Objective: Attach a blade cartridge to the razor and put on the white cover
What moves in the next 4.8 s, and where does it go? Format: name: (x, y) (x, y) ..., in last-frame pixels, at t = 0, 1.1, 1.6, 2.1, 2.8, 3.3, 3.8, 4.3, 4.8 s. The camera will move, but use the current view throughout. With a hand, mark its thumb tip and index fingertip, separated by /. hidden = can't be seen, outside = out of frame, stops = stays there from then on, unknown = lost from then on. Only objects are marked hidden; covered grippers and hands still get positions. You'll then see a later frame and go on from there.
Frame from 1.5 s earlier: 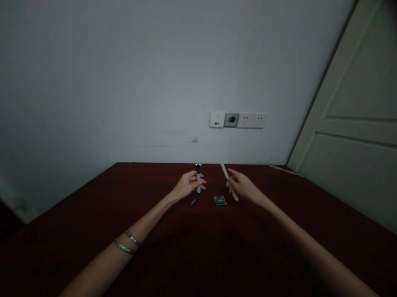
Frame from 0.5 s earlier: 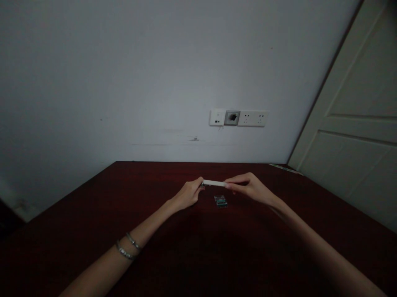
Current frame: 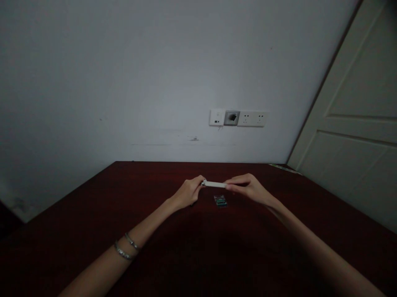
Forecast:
white toothbrush: (227, 186) (223, 188) (224, 185) (231, 182) (228, 180) (228, 181) (231, 179) (230, 183) (224, 198)
left hand: (203, 186)/(206, 186) (199, 187)/(204, 186) (200, 186)/(204, 185) (200, 184)/(203, 182) (207, 189)/(208, 188) (210, 190)/(208, 188) (210, 190)/(209, 188) (208, 189)/(207, 187) (211, 191)/(210, 189)
right hand: (229, 188)/(224, 187) (225, 189)/(220, 188) (226, 186)/(221, 185) (229, 184)/(225, 183) (227, 182)/(222, 180) (229, 181)/(224, 179) (230, 179)/(227, 179) (227, 174)/(224, 180) (222, 190)/(218, 198)

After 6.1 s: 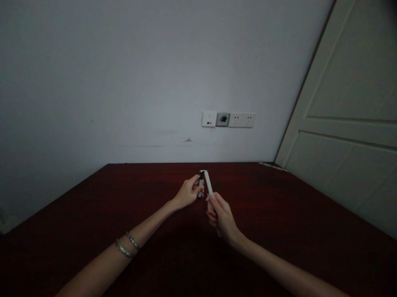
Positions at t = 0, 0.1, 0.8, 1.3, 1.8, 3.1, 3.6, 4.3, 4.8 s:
white toothbrush: (212, 200) (214, 196) (210, 197) (209, 196) (222, 173) (221, 182) (228, 178) (227, 178) (214, 194)
left hand: (205, 187)/(205, 185) (206, 186)/(205, 185) (204, 185)/(203, 184) (203, 186)/(204, 184) (205, 186)/(203, 183) (196, 186)/(203, 181) (195, 185)/(202, 182) (200, 186)/(204, 184) (207, 187)/(208, 182)
right hand: (211, 193)/(209, 199) (211, 191)/(209, 198) (209, 190)/(206, 197) (208, 193)/(204, 199) (219, 171)/(214, 174) (219, 182)/(222, 190) (223, 180)/(227, 187) (222, 177)/(225, 185) (210, 183)/(209, 192)

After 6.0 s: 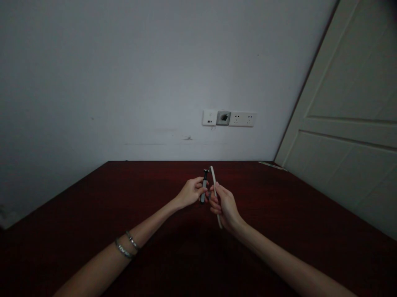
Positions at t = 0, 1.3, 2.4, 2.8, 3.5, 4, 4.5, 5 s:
gray and black razor handle: (204, 186) (204, 182) (203, 182) (202, 181) (201, 184) (199, 182) (199, 182) (196, 179)
white toothbrush: (216, 196) (218, 187) (213, 194) (215, 181) (218, 171) (221, 169) (218, 169) (219, 175)
left hand: (210, 190)/(209, 186) (210, 187)/(209, 182) (207, 187)/(208, 181) (207, 184)/(206, 181) (206, 185)/(204, 184) (204, 184)/(202, 182) (204, 184)/(202, 182) (198, 181)/(202, 180)
right hand: (216, 180)/(213, 188) (215, 178)/(213, 185) (211, 183)/(208, 192) (212, 179)/(212, 187) (216, 171)/(219, 178) (218, 168)/(221, 176) (215, 168)/(218, 175) (216, 174)/(218, 184)

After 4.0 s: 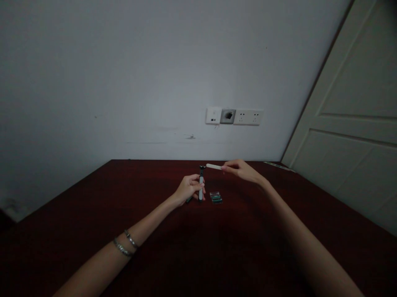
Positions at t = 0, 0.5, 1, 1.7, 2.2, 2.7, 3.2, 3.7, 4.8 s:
gray and black razor handle: (202, 183) (201, 182) (198, 179) (197, 177) (198, 179) (197, 178) (197, 176) (196, 175) (200, 178)
white toothbrush: (225, 169) (222, 169) (223, 176) (228, 176) (222, 177) (221, 177) (221, 176) (226, 173) (217, 201)
left hand: (207, 185)/(205, 183) (207, 185)/(204, 183) (201, 182)/(204, 181) (198, 180)/(203, 178) (199, 181)/(204, 179) (198, 180)/(204, 178) (198, 180)/(201, 174) (197, 179)/(201, 173) (203, 183)/(204, 179)
right hand: (221, 169)/(225, 176) (219, 168)/(221, 176) (220, 176)/(221, 185) (222, 177)/(225, 185) (220, 177)/(222, 185) (218, 177)/(221, 184) (219, 175)/(221, 183) (224, 172)/(226, 179) (216, 190)/(212, 198)

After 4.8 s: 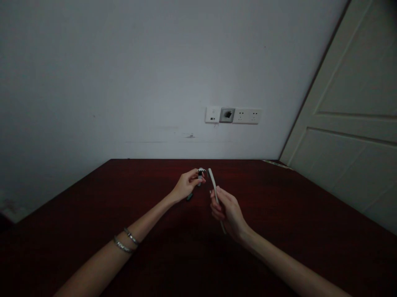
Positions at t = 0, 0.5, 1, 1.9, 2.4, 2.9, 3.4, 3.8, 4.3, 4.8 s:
gray and black razor handle: (200, 177) (202, 178) (203, 178) (199, 176) (199, 175) (195, 173) (201, 179) (199, 177) (192, 170) (195, 173)
white toothbrush: (217, 198) (219, 197) (216, 198) (228, 184) (223, 182) (227, 174) (227, 172) (233, 169) (226, 195) (213, 218)
left hand: (203, 181)/(204, 177) (205, 183)/(208, 178) (205, 183)/(208, 178) (193, 176)/(201, 175) (193, 176)/(202, 176) (198, 177)/(200, 174) (204, 183)/(205, 180) (202, 180)/(203, 178) (196, 172)/(195, 169) (198, 175)/(199, 172)
right hand: (216, 188)/(212, 196) (214, 193)/(212, 197) (212, 192)/(209, 197) (223, 185)/(221, 191) (217, 184)/(218, 190) (223, 174)/(223, 180) (223, 171)/(222, 176) (229, 167)/(228, 172) (224, 195)/(219, 195) (211, 221)/(205, 220)

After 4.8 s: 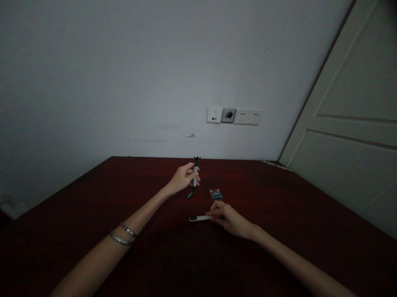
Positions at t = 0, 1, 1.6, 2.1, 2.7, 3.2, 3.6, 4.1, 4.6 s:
green blade cartridge: (216, 196) (216, 196) (216, 195) (216, 195) (208, 175) (206, 178) (203, 172) (203, 169) (207, 164)
left hand: (199, 174)/(199, 171) (200, 176)/(200, 176) (202, 177)/(201, 178) (204, 180)/(202, 179) (204, 176)/(204, 172) (204, 176)/(203, 172) (201, 171)/(199, 169) (201, 170)/(199, 167) (203, 175)/(199, 173)
right hand: (211, 219)/(205, 218) (218, 190)/(215, 192) (216, 193)/(215, 195) (218, 194)/(217, 195) (211, 177)/(211, 178) (208, 177)/(207, 179) (207, 176)/(200, 172) (208, 172)/(203, 172) (210, 164)/(208, 165)

